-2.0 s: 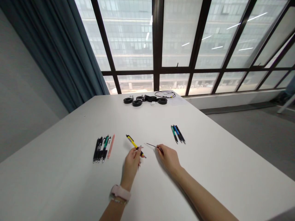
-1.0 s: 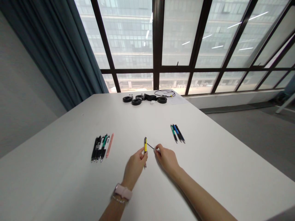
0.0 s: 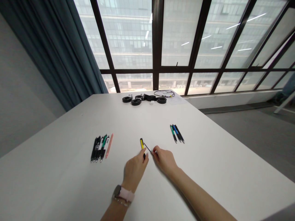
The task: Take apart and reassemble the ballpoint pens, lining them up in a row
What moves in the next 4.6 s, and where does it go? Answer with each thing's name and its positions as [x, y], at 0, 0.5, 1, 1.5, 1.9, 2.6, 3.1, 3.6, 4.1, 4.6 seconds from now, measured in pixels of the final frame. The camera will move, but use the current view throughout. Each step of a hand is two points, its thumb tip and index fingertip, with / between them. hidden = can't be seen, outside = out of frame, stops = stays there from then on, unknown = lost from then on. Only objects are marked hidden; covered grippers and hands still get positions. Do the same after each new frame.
right hand: [154, 152]/[154, 152] [152, 155]/[150, 154] [151, 156]/[146, 152] [150, 156]/[146, 152] [150, 156]/[147, 151] [151, 157]/[146, 152] [151, 156]/[147, 151] [152, 152]/[152, 153] [153, 152]/[150, 148] [151, 156]/[149, 152]

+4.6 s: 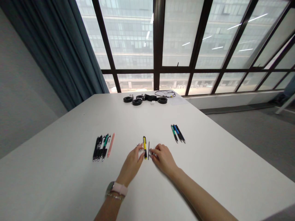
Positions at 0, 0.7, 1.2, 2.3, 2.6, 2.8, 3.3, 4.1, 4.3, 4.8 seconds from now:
yellow and black pen barrel: [145, 148] [145, 148] [145, 148] [145, 148] [145, 148] [145, 148] [145, 148] [138, 149] [138, 148] [136, 146]
left hand: [143, 153]/[144, 148] [143, 153]/[144, 148] [143, 153]/[143, 148] [130, 146]/[130, 152] [132, 147]/[131, 154] [133, 147]/[133, 154] [144, 152]/[147, 148] [140, 152]/[141, 147] [139, 151]/[141, 147] [138, 149]/[140, 146]
right hand: [152, 155]/[150, 152] [152, 156]/[150, 151] [152, 156]/[150, 151] [163, 142]/[162, 144] [163, 142]/[161, 146] [162, 143]/[161, 147] [157, 149]/[154, 144] [147, 161]/[144, 150] [147, 161]/[144, 151] [148, 161]/[142, 154]

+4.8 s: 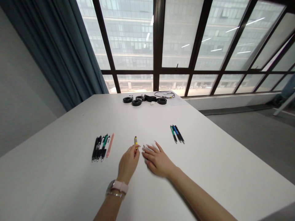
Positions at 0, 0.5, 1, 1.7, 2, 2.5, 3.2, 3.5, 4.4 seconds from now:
yellow and black pen barrel: [136, 147] [135, 145] [135, 145] [130, 144] [127, 144] [126, 144] [136, 145] [137, 146] [138, 148]
thin black ink refill: [145, 152] [145, 153] [144, 151] [140, 153] [137, 158] [137, 159] [146, 154] [146, 153] hidden
left hand: [137, 150]/[139, 147] [136, 148]/[138, 145] [136, 149]/[138, 145] [134, 145]/[132, 142] [130, 144]/[128, 142] [129, 144]/[127, 142] [142, 151]/[143, 147] [144, 151]/[145, 148] [144, 151]/[143, 146]
right hand: [147, 162]/[141, 155] [144, 161]/[145, 156] [146, 157]/[142, 149] [144, 162]/[139, 156] [143, 167]/[137, 162] [143, 167]/[137, 163] [148, 157]/[147, 154] [147, 156]/[148, 155] [150, 154]/[149, 149]

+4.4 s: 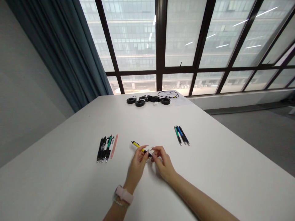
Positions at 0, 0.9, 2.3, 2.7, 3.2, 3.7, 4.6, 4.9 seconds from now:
small metal pen tip: [156, 156] [156, 156] [153, 151] [151, 154] stops
left hand: [148, 152]/[147, 147] [144, 150]/[142, 149] [142, 148]/[140, 148] [142, 148]/[140, 143] [142, 148]/[141, 149] [142, 149]/[142, 149] [144, 150]/[144, 150] [147, 151]/[144, 150]
right hand: [154, 156]/[153, 151] [159, 148]/[157, 145] [155, 149]/[154, 153] [153, 155]/[151, 152] [153, 156]/[151, 154] stops

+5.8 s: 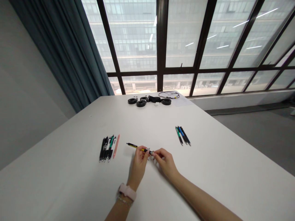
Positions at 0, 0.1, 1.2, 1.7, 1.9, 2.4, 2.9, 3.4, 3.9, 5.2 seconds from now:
yellow and black pen barrel: [138, 148] [138, 147] [139, 148] [139, 148] [139, 148] [139, 148] [138, 148] [140, 148] [140, 148] [145, 143]
small metal pen tip: [152, 153] [152, 153] [154, 154] [153, 153] [153, 153] [153, 152] [153, 151] [154, 151] [154, 151] [157, 149]
right hand: [154, 153]/[153, 157] [154, 153]/[154, 157] [157, 149]/[158, 161] [156, 150]/[158, 160] [155, 151]/[157, 160] [153, 154]/[154, 153] [155, 153]/[153, 151] [155, 151]/[155, 156] [155, 152]/[153, 150] [156, 148]/[155, 151]

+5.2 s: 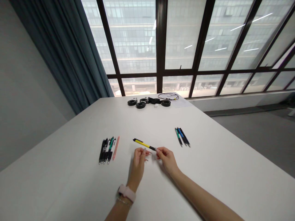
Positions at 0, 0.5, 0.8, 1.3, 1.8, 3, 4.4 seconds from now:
yellow and black pen barrel: [145, 145] [137, 155] [138, 155] [138, 154] [138, 153] [138, 154] [135, 157]
small metal pen tip: [157, 150] [153, 155] [153, 154] [154, 152] [154, 150] [155, 152] [154, 153]
left hand: [144, 150]/[145, 152] [137, 148]/[150, 154] [140, 148]/[149, 153] [140, 148]/[148, 152] [140, 148]/[147, 151] [140, 148]/[148, 151] [147, 152]/[151, 153]
right hand: [156, 150]/[155, 152] [152, 154]/[151, 159] [153, 153]/[151, 156] [156, 150]/[155, 151] [157, 148]/[158, 149] [157, 149]/[157, 153] [157, 149]/[156, 152]

